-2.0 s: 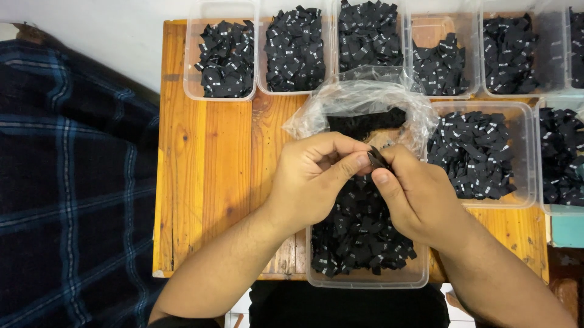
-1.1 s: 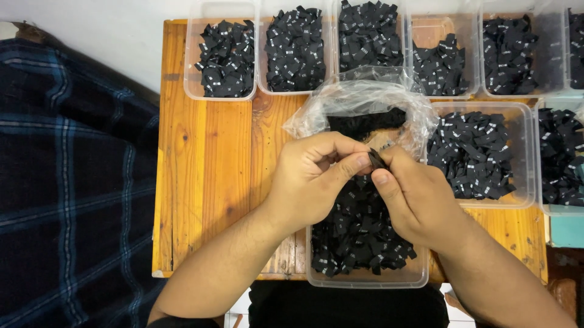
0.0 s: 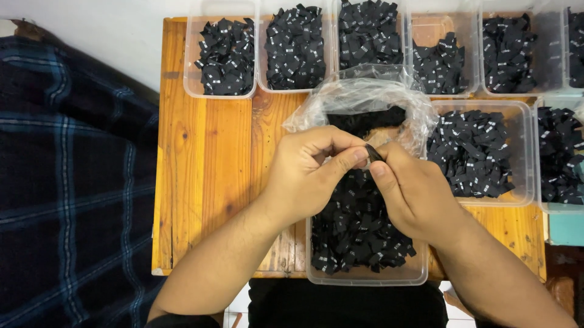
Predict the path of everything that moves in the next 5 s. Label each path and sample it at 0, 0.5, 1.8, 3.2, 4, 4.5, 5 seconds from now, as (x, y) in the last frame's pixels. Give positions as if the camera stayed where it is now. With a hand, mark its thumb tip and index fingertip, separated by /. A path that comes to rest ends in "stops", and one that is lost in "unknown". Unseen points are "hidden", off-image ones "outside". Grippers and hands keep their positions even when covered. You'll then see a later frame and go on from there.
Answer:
black thread snips: (376, 156) (373, 153) (395, 144) (433, 127) (440, 25) (448, 112) (444, 148)
small black fabric label: (366, 149) (363, 147) (350, 132) (380, 141) hidden hidden hidden
left hand: (364, 150)/(367, 154) (362, 148)/(364, 153) (343, 134)/(350, 109) (357, 152)/(369, 134) (336, 158)/(355, 156) (342, 173)/(348, 174) (361, 178)/(351, 178)
right hand: (377, 167)/(372, 168) (374, 164)/(371, 167) (379, 146)/(384, 133) (397, 133)/(401, 140) (419, 38)/(425, 49) (416, 116)/(407, 106) (411, 150)/(403, 142)

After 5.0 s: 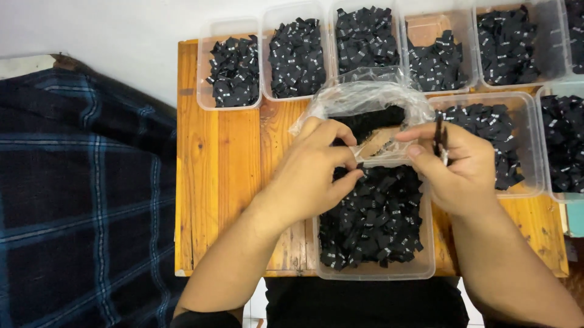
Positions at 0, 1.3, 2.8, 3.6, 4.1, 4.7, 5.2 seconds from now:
black thread snips: (442, 141) (419, 160) (396, 148) (394, 160) (391, 164) (386, 164) (382, 162)
small black fabric label: (360, 168) (372, 151) (361, 146) (372, 158) (372, 162) (368, 161) (367, 158)
left hand: (362, 174)/(353, 175) (360, 150)/(357, 144) (357, 145)/(360, 142) (366, 157)/(370, 156) (370, 159)/(375, 159) (365, 159)/(369, 160) (363, 155)/(369, 155)
right hand: (410, 146)/(401, 139) (387, 165)/(387, 154) (389, 147)/(378, 136) (386, 163)/(380, 153) (383, 168)/(378, 156) (380, 169)/(375, 156) (380, 167)/(373, 159)

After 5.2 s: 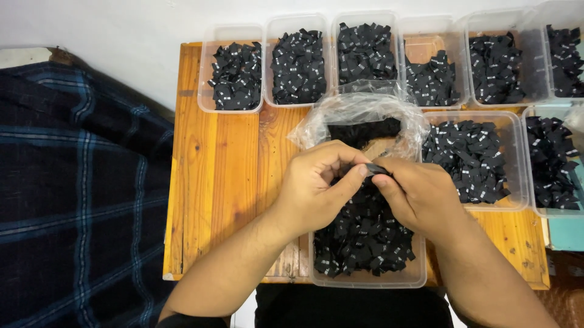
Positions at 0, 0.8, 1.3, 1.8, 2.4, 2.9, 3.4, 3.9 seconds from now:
black thread snips: (380, 171) (383, 165) (379, 166) (378, 166) (399, 155) (412, 158) (457, 131) outside
small black fabric label: (368, 167) (362, 156) (363, 159) (363, 160) (363, 153) (376, 166) (408, 143) (571, 77)
left hand: (364, 163)/(370, 163) (361, 157)/(364, 153) (361, 160)/(364, 156) (362, 161)/(365, 157) (360, 157)/(366, 148) (367, 170)/(374, 139) (337, 137)/(349, 132) (356, 146)/(364, 145)
right hand: (378, 176)/(371, 168) (382, 169)/(372, 167) (380, 171)/(371, 166) (378, 171)/(368, 167) (391, 157)/(380, 150) (385, 161)/(385, 159) (426, 136)/(425, 139) outside

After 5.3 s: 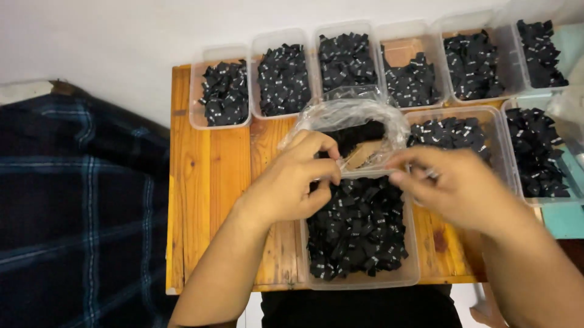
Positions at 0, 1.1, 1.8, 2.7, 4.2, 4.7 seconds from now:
black thread snips: (427, 172) (398, 162) (395, 158) (395, 155) (351, 167) (352, 169)
small black fabric label: hidden (355, 172) (348, 163) (352, 163) (338, 160) (340, 164)
left hand: (327, 180)/(335, 184) (345, 178)/(343, 180) (341, 166)/(339, 154) (344, 163)/(347, 152) (336, 160)/(339, 154) (336, 165)/(341, 159)
right hand: (398, 178)/(389, 165) (366, 176)/(364, 170) (364, 161)/(358, 146) (360, 161)/(360, 155) (357, 170)/(349, 190) (356, 173)/(351, 191)

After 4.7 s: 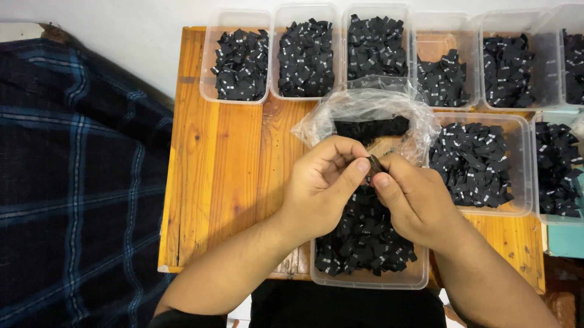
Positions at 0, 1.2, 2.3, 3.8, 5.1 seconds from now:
black thread snips: (377, 165) (377, 167) (376, 167) (375, 165) (413, 153)
left hand: (364, 160)/(370, 153) (365, 161)/(368, 157) (365, 162)/(369, 157) (367, 161)/(371, 158) (368, 162)/(377, 142)
right hand: (381, 170)/(371, 189) (382, 172)/(374, 189) (381, 175)/(371, 186) (380, 171)/(372, 184) (386, 157)/(383, 152)

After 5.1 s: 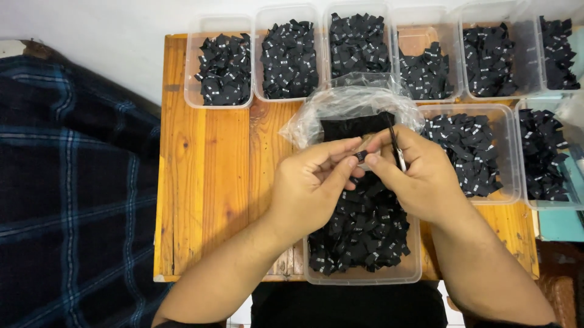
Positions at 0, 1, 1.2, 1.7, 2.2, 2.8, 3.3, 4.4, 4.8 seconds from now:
black thread snips: (397, 148) (435, 101) (456, 77) (384, 136) (418, 137) (397, 157) (405, 146) (401, 147) hidden
small black fabric label: (360, 156) (392, 118) (401, 88) (352, 149) (349, 157) (359, 173) (361, 165) (359, 160) (348, 158)
left hand: (352, 159)/(359, 139) (328, 140)/(337, 136) (329, 139)/(337, 132) (347, 151)/(344, 141) (353, 163)/(349, 156) (361, 182)/(362, 176) (354, 163)/(359, 169) (355, 158)/(359, 150) (342, 156)/(346, 153)
right hand: (371, 154)/(368, 149) (404, 115)/(410, 124) (418, 93)/(416, 103) (358, 150)/(355, 142) (379, 148)/(380, 135) (362, 170)/(362, 165) (372, 159)/(369, 155) (366, 161)/(365, 155) (384, 153)/(357, 150)

